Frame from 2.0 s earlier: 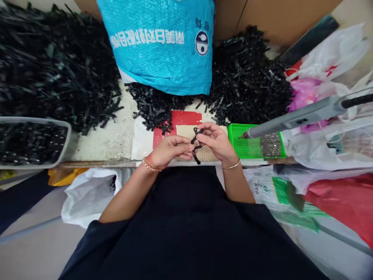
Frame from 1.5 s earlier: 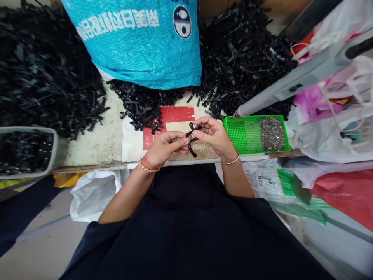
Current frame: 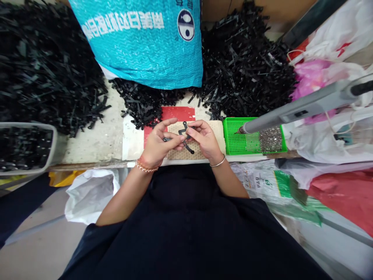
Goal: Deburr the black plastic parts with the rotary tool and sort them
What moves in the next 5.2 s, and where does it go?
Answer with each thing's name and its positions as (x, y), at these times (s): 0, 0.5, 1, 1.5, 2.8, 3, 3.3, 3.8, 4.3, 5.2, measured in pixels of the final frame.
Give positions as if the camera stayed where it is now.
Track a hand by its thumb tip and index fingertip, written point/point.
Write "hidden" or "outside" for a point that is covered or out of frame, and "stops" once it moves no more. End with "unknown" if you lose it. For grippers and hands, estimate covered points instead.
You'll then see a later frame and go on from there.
gray electric rotary tool: (300, 109) (300, 109) (300, 109) (307, 121) (302, 137) (303, 138) (304, 137) (299, 138) (322, 130) (276, 112)
black plastic linkage assembly: (185, 137) (177, 132) (192, 131) (212, 135) stops
left hand: (189, 138)/(178, 121) (183, 135)/(173, 124) (198, 128)/(191, 130) (221, 135)/(211, 136) stops
right hand: (186, 129)/(188, 127) (181, 142)/(185, 133) (262, 114)/(302, 99) (277, 117)/(280, 106) (275, 130)/(273, 128) (276, 130)/(274, 128) (278, 130)/(275, 128) (273, 131)/(270, 129) (299, 116)/(279, 111) (257, 103)/(241, 96)

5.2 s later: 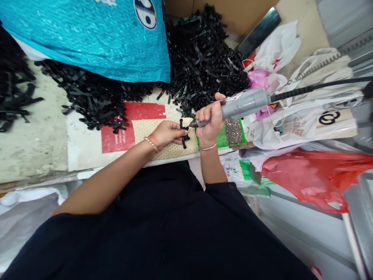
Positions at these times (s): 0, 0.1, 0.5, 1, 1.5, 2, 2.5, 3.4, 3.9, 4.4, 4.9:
gray electric rotary tool: (234, 108) (234, 108) (231, 109) (227, 108) (220, 101) (257, 134) (254, 135) (254, 133) (254, 133) (253, 134) (238, 118)
right hand: (220, 100)/(207, 94) (219, 100)/(208, 93) (215, 101)/(209, 97) (208, 103)/(207, 100) (198, 102)/(196, 101) (242, 126)/(241, 125) (241, 128)/(239, 126) (238, 127)/(238, 124) (238, 127)/(238, 125) (239, 128)/(239, 126) (224, 112)/(218, 108)

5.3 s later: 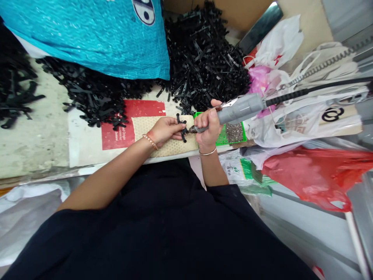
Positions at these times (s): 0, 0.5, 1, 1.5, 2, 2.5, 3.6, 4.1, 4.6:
gray electric rotary tool: (230, 113) (230, 114) (230, 115) (226, 116) (217, 109) (258, 128) (254, 131) (271, 131) (229, 104)
right hand: (213, 107)/(209, 103) (211, 108)/(209, 105) (211, 109)/(208, 106) (204, 112)/(204, 109) (192, 114)/(191, 109) (244, 122)/(242, 119) (238, 125)/(238, 123) (254, 122)/(246, 121) (210, 95)/(208, 92)

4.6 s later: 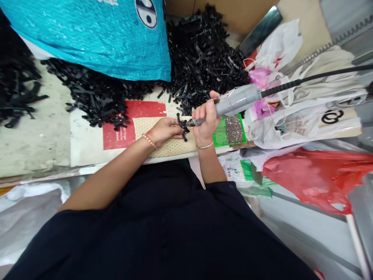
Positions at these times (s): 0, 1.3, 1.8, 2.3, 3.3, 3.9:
right hand: (211, 97)/(209, 94) (203, 104)/(201, 99) (205, 103)/(201, 95) (202, 104)/(201, 100) stops

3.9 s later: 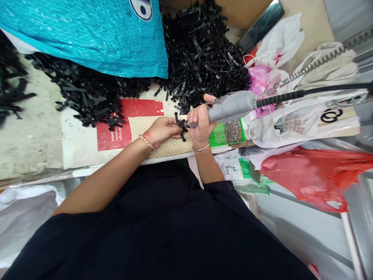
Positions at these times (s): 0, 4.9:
gray electric rotary tool: (224, 108) (240, 43)
right hand: (202, 102)/(201, 98) (183, 112)/(201, 92)

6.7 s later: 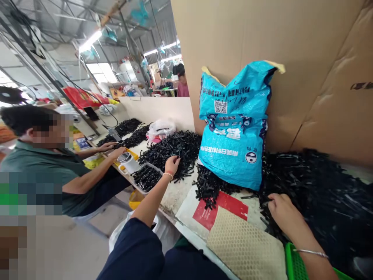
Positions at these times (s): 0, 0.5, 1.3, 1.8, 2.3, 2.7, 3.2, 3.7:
short black plastic strip: (177, 159) (195, 177) (219, 201) (218, 205) (217, 208) (211, 203) (212, 211) (216, 214)
curved black plastic arm: hidden (239, 204) (233, 215) (223, 211) (223, 212) (217, 210) (215, 221) (218, 228)
left hand: (181, 159)/(182, 159) (199, 172)/(198, 177) (218, 207)/(214, 202) (220, 212)/(218, 207) (220, 210)/(218, 212) (213, 203)/(208, 204) (212, 212)/(210, 210) (215, 214)/(215, 214)
right hand: (271, 200)/(266, 199) (239, 202)/(240, 195) (226, 213)/(233, 214) (222, 220)/(221, 221) (223, 227)/(216, 224) (237, 207)/(233, 201) (232, 194)/(229, 188) (228, 220)/(222, 219)

